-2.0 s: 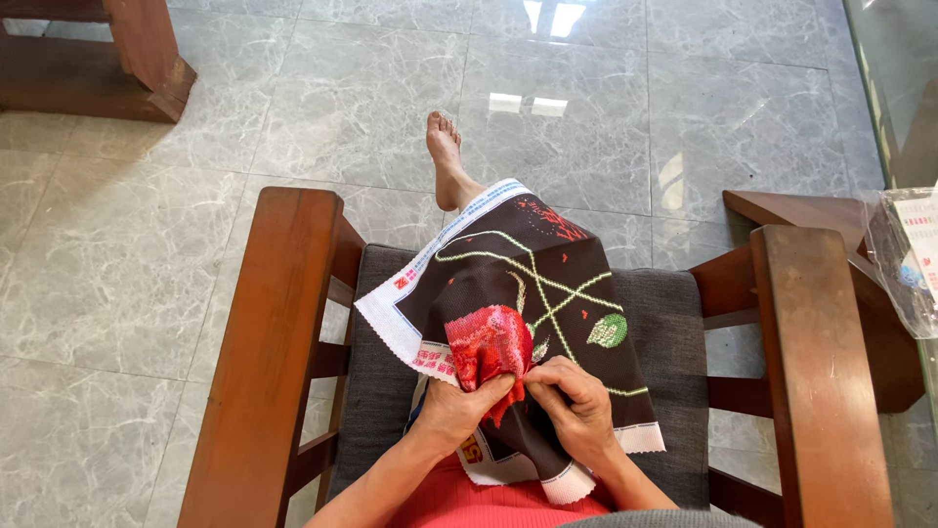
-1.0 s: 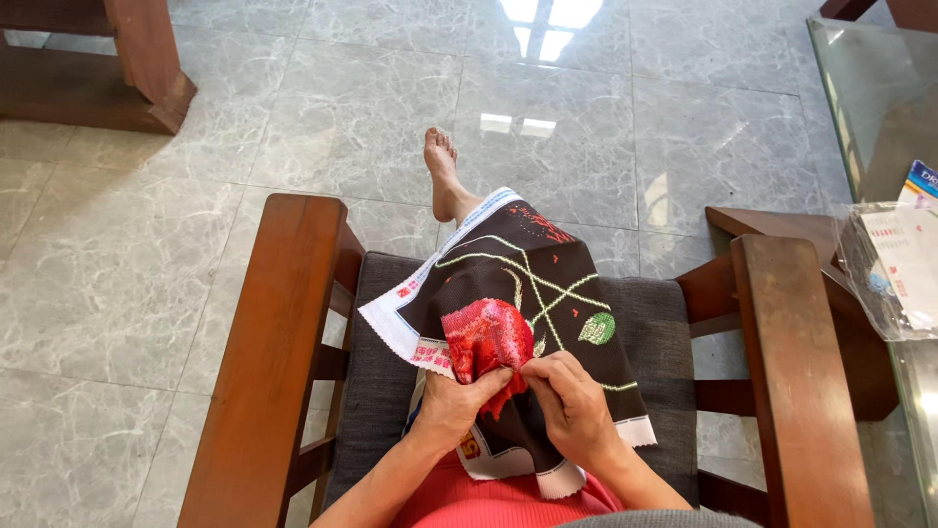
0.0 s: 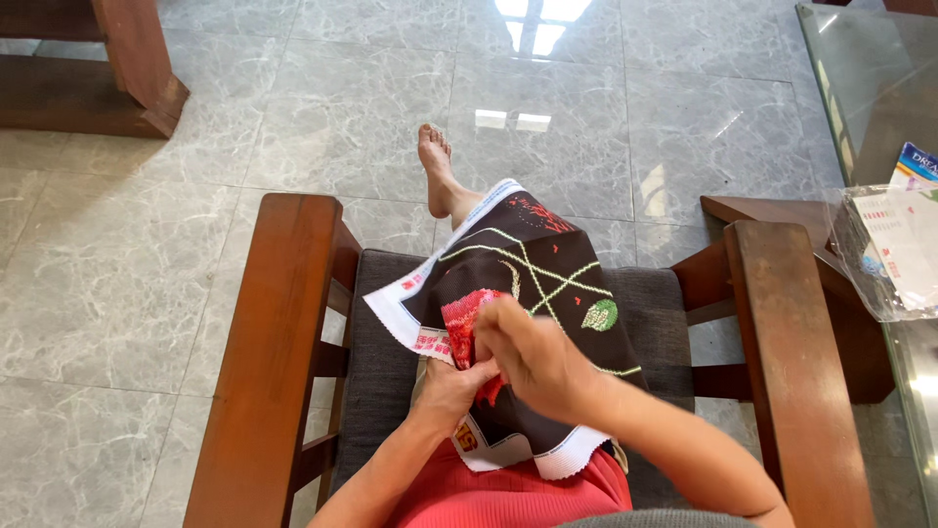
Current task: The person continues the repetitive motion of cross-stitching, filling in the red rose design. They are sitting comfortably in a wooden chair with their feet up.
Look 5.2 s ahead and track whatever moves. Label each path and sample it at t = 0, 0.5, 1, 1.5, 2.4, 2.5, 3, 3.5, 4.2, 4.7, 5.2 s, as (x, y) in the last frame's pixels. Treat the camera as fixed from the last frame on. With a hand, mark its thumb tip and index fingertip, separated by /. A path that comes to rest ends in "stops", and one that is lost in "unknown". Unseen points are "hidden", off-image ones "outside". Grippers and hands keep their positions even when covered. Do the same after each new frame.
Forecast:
sewing needle with red thread: (485, 305) (514, 303) (517, 383) (511, 371) (508, 370) (508, 370) (512, 369) (513, 370) (513, 374) (514, 338) (478, 331)
left hand: (505, 358)/(485, 331) (497, 353)/(483, 346) (498, 375)/(483, 351) (497, 374)/(484, 349) (494, 377)/(480, 369) (494, 379)/(481, 366) (497, 379)/(486, 359) (500, 378)/(485, 368) (513, 376)/(503, 374) (513, 366)/(491, 343) (491, 345)/(472, 310)
right hand: (487, 331)/(487, 339) (523, 318)/(522, 335) (537, 393)/(521, 381) (529, 385)/(516, 368) (530, 380)/(511, 370) (532, 378)/(513, 368) (525, 374)/(516, 371) (523, 374)/(514, 371) (520, 379)/(534, 372) (515, 354)/(507, 362) (479, 338)/(486, 339)

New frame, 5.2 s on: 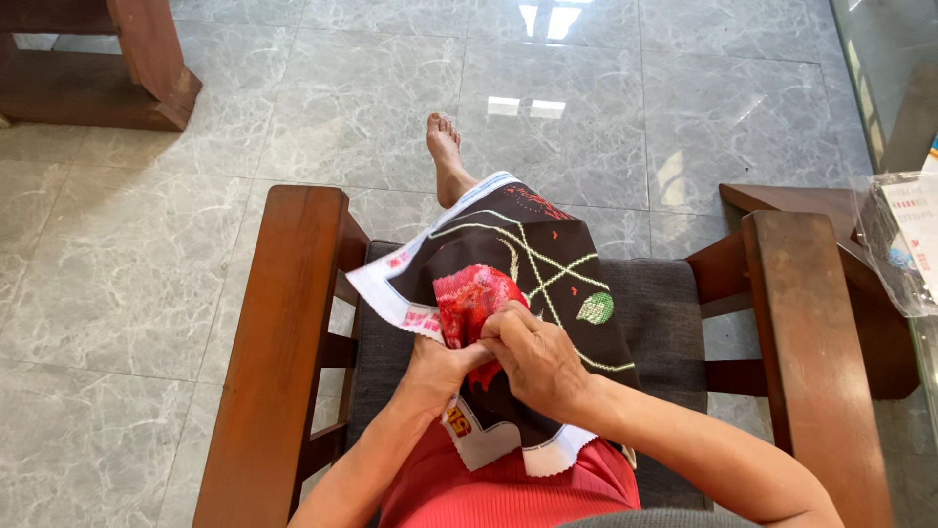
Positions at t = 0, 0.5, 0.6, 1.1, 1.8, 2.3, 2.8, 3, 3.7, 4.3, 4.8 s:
black cross-stitch fabric with red rose: (510, 286) (521, 282) (524, 282) (522, 293) (544, 300) (539, 300) (536, 302) stops
sewing needle with red thread: (484, 331) (487, 292) (488, 289) (531, 344) (502, 437) (567, 418) (592, 327) (539, 372) (527, 359) stops
left hand: (498, 344)/(479, 308) (517, 344)/(504, 321) (519, 344)/(508, 314) (506, 351)/(495, 320) (522, 340)/(502, 317) (508, 358)/(483, 355) (510, 358)/(485, 334) (509, 361)/(489, 337) (511, 360)/(495, 336) (511, 371)/(488, 370) (513, 374)/(498, 364)
right hand: (484, 338)/(491, 339) (500, 308)/(492, 312) (500, 298)/(488, 309) (547, 367)/(544, 388) (502, 456)/(504, 462) (586, 428)/(568, 436) (598, 333)/(592, 328) (555, 379)/(543, 373) (543, 371)/(533, 356) (543, 365)/(530, 352) (534, 360)/(528, 358)

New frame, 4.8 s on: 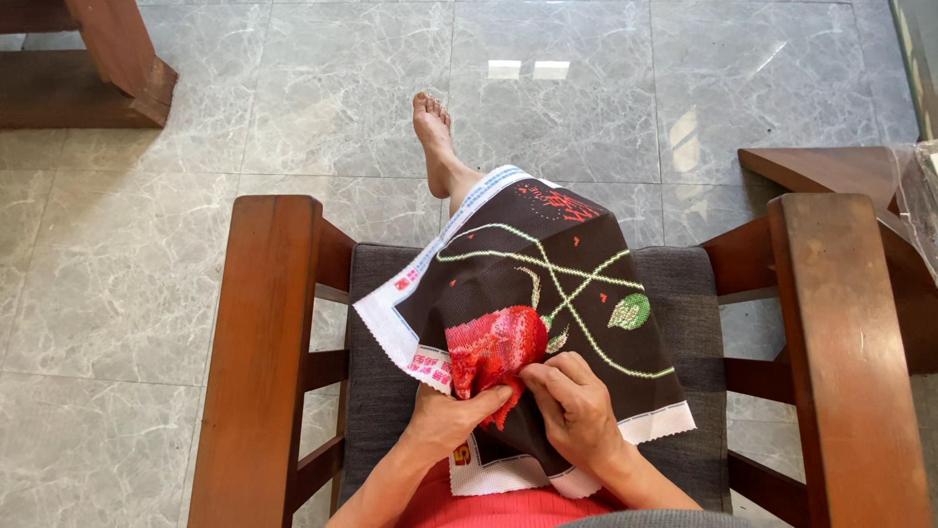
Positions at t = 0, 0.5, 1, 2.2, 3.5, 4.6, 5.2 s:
black cross-stitch fabric with red rose: (529, 312) (529, 308) (525, 309) (521, 306) (518, 302) (484, 280) (560, 290)
sewing needle with red thread: (520, 373) (527, 378) (530, 380) (529, 378) (518, 352) (623, 378) (561, 391)
left hand: (510, 389)/(493, 379) (513, 386)/(495, 360) (516, 387)/(496, 377) (515, 383)/(502, 364) (524, 367)/(495, 340) (514, 312)/(536, 306) (457, 257)/(417, 233)
right hand: (530, 379)/(523, 376) (538, 383)/(530, 381) (539, 382)/(529, 380) (540, 381)/(529, 378) (533, 369)/(521, 375) (654, 392)/(644, 386) (561, 390)/(565, 376)

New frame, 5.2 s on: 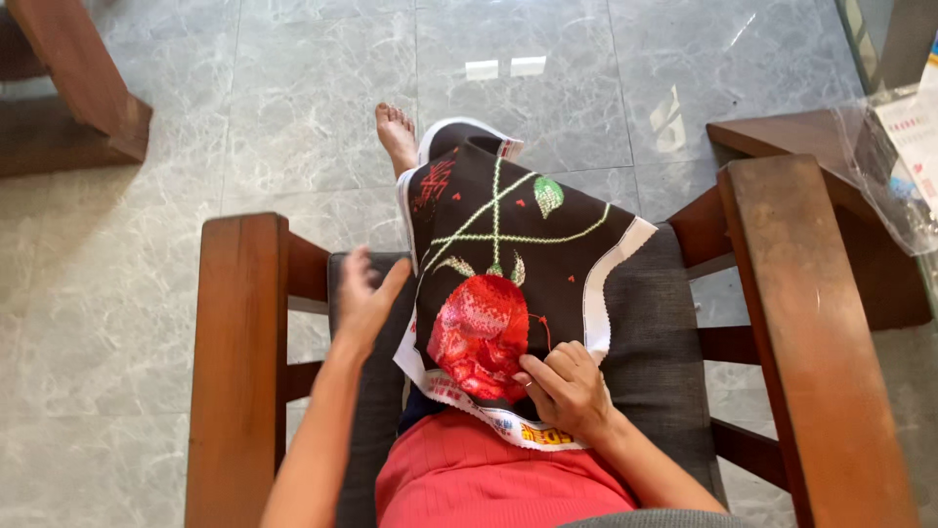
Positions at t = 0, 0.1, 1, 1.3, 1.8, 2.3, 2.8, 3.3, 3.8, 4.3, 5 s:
black cross-stitch fabric with red rose: (506, 279) (500, 282) (452, 283) (462, 289) (457, 303) (455, 296) (449, 300) (454, 304) stops
sewing needle with red thread: (520, 375) (519, 378) hidden hidden hidden hidden hidden hidden hidden (517, 354) (542, 352)
left hand: (405, 263)/(368, 246) (419, 246)/(404, 247) (417, 362)/(411, 341) (471, 346)/(469, 333) (470, 343)/(480, 338) (462, 325)/(488, 326) (451, 337)/(485, 335) (495, 353)/(483, 332) (494, 349)/(486, 335) (497, 348)/(489, 333) (503, 348)/(485, 332)
right hand: (519, 375)/(524, 361) (518, 376)/(526, 371) (508, 370)/(512, 323) (526, 366)/(521, 327) (523, 357)/(502, 342) (521, 353)/(520, 318) (517, 353)/(520, 329) (521, 355)/(510, 324) (516, 369)/(510, 361) (527, 378)/(534, 344) (561, 363)/(555, 352)

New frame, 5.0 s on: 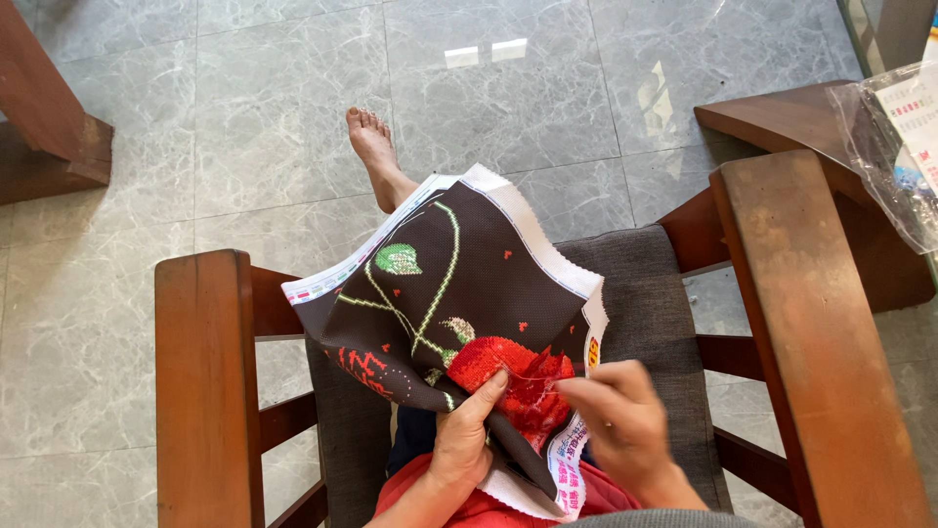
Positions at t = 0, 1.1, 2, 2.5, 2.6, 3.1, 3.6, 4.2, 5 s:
black cross-stitch fabric with red rose: (457, 327) (455, 325) (447, 343) (460, 357) (460, 359) (466, 364) (455, 370) stops
sewing needle with red thread: (548, 384) (521, 369) (533, 342) (518, 373) (517, 374) (512, 380) (499, 396) (495, 377) (499, 362)
left hand: (506, 374)/(488, 355) (502, 371)/(485, 350) (355, 356)/(339, 311) (486, 344)/(458, 219) (483, 334)/(452, 229) (478, 343)/(435, 301) (489, 351)/(476, 309) (478, 361)/(480, 335) (484, 354)/(484, 329)
right hand: (569, 397)/(562, 384) (538, 382)/(528, 367) (539, 350)/(533, 346) (522, 381)/(519, 377) (520, 382)/(517, 376) (516, 390)/(510, 385) (504, 409)/(496, 404) (503, 379)/(499, 378) (507, 366)/(501, 362)

